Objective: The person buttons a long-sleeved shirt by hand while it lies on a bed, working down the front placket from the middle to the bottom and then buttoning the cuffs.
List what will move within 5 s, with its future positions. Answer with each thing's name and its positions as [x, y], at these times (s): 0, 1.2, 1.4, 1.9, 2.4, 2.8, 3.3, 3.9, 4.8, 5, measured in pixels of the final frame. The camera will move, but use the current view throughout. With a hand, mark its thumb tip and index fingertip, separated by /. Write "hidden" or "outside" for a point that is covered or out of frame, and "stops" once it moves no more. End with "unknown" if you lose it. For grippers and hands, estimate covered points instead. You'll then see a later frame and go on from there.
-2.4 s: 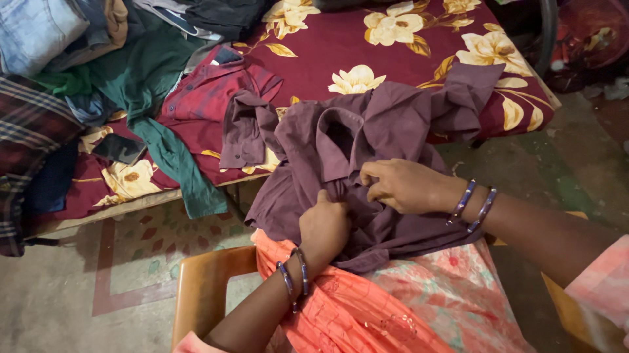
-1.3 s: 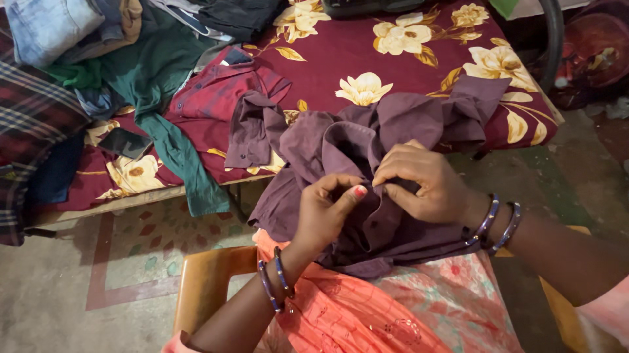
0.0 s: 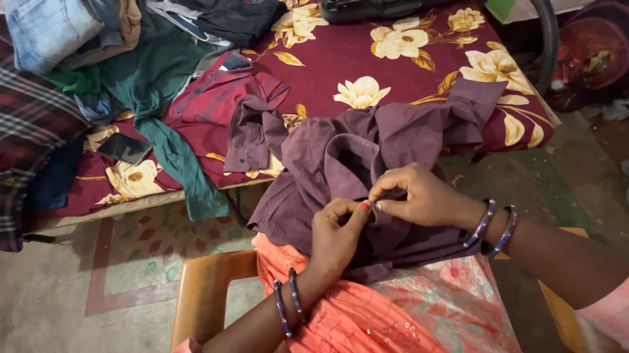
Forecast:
left hand: [366, 206]/[368, 213] [364, 211]/[369, 206] [357, 207]/[365, 206] [353, 201]/[358, 203] [359, 204]/[366, 207] [360, 208]/[368, 215] [369, 214]/[375, 211] [364, 215]/[368, 209] [372, 239]/[381, 225] [362, 234]/[378, 224]
right hand: [380, 208]/[373, 200] [376, 210]/[370, 197] [376, 207]/[373, 198] [374, 210]/[373, 202] [373, 215]/[370, 207] [373, 218]/[367, 207] [376, 214]/[373, 207] [372, 208]/[371, 192] [394, 204]/[385, 203] [395, 197]/[382, 194]

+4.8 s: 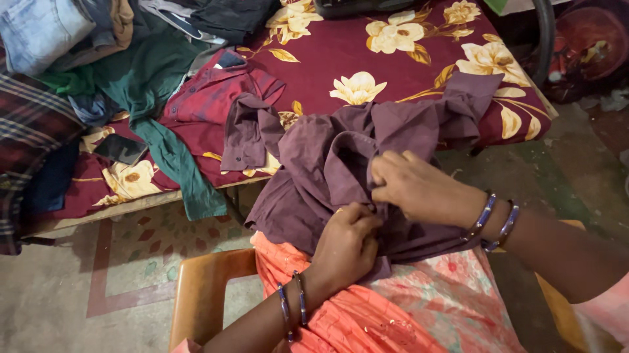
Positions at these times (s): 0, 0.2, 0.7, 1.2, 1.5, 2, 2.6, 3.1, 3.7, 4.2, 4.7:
left hand: [371, 236]/[380, 223] [361, 231]/[377, 222] [358, 197]/[363, 179] [331, 193]/[331, 193] [351, 206]/[350, 205] [352, 207]/[356, 210] [353, 210]/[357, 217] [356, 215]/[360, 219] [356, 219]/[351, 223] [351, 213]/[354, 219] [356, 220]/[356, 207]
right hand: [393, 201]/[384, 200] [394, 195]/[381, 192] [401, 176]/[388, 173] [396, 176]/[387, 173] [382, 195]/[378, 174] [389, 204]/[373, 210] [369, 216]/[364, 206] [367, 222]/[357, 209] [370, 214]/[351, 189] [367, 214]/[352, 172] [378, 212]/[355, 179]

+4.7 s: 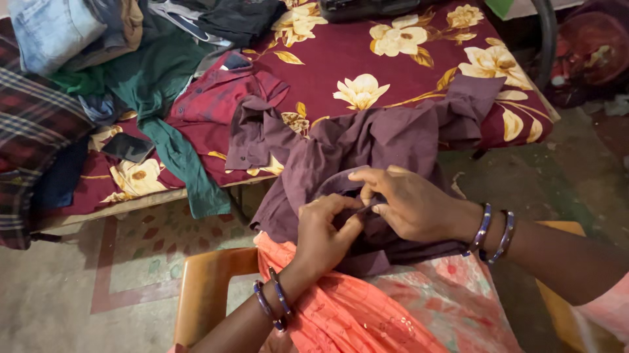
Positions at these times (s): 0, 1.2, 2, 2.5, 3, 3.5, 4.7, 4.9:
purple long-sleeved button-up shirt: [366, 185] [366, 185] [369, 187] [368, 184] [382, 180] [378, 183] [359, 188] [362, 192]
left hand: [356, 217]/[356, 204] [363, 233]/[367, 225] [374, 232]/[377, 224] [375, 252]/[382, 235] [354, 246]/[352, 202] [320, 186]/[305, 152] [285, 186]/[270, 157] [300, 184]/[282, 152]
right hand: [379, 209]/[356, 177] [387, 207]/[366, 200] [402, 251]/[394, 214] [411, 204]/[404, 186] [413, 176]/[416, 167] [422, 138]/[433, 114] [464, 100]/[467, 101] [457, 64]/[470, 37]

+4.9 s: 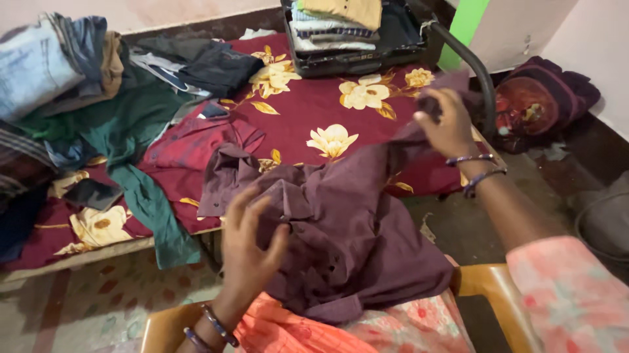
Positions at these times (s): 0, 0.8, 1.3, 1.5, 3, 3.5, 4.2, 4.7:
purple long-sleeved button-up shirt: [339, 229] [323, 230] [332, 228] [332, 229] [323, 226] stops
left hand: [279, 225]/[261, 194] [331, 268]/[338, 247] [336, 254]/[343, 244] [333, 251]/[338, 242] [337, 252]/[345, 250] [339, 256]/[345, 256] [332, 246]/[340, 244] [346, 264]/[344, 260]
right hand: [419, 113]/[428, 91] [359, 228]/[350, 221] [365, 242]/[347, 226] [366, 236]/[359, 231] [348, 261]/[341, 247] [357, 258]/[341, 252] [347, 251]/[338, 241] [348, 260]/[343, 246]

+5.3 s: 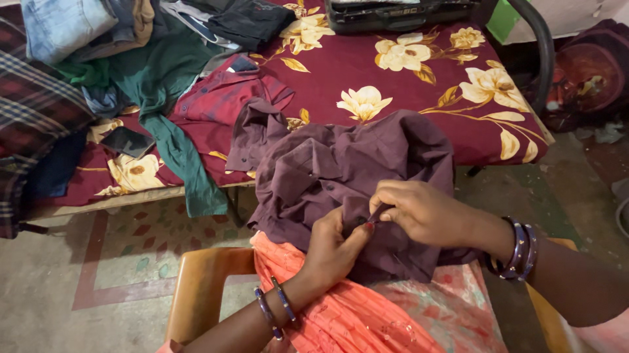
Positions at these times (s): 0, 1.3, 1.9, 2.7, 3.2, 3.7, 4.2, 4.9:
left hand: [371, 225]/[371, 221] [372, 221]/[366, 206] [357, 219]/[354, 212] [360, 215]/[359, 208] [360, 219]/[368, 218] [360, 215]/[359, 211] [361, 222]/[363, 217] [375, 225]/[368, 210]
right hand: [384, 218]/[377, 211] [377, 216]/[378, 209] [371, 218]/[367, 209] [378, 209]/[377, 189] [374, 209]/[373, 190] [375, 225]/[374, 189] [377, 231]/[373, 194] [384, 218]/[381, 185]

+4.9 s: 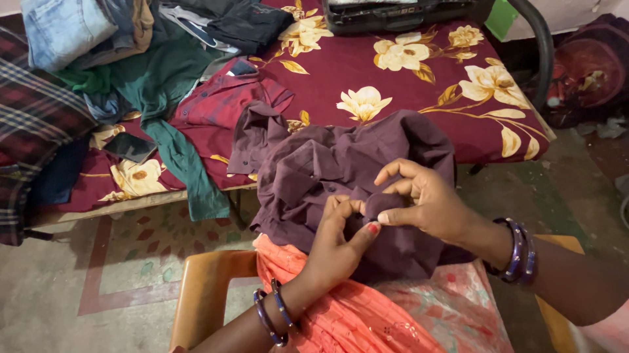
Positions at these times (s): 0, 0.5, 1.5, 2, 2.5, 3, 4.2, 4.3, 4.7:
purple long-sleeved button-up shirt: [356, 193] [357, 193] [356, 194] [356, 194] [365, 193] [369, 194] [360, 198] stops
left hand: [376, 226]/[368, 211] [377, 225]/[357, 194] [375, 230]/[378, 216] [364, 222]/[364, 209] [308, 179]/[308, 171] [258, 178]/[255, 170] [344, 246]/[362, 234] [341, 253]/[355, 239] [368, 259]/[358, 241]
right hand: [384, 218]/[380, 185] [382, 215]/[378, 188] [383, 216]/[376, 185] [385, 201]/[390, 187] [399, 165]/[405, 152] [408, 181]/[404, 172] [382, 243]/[369, 188] [382, 257]/[363, 210] [381, 215]/[373, 197]

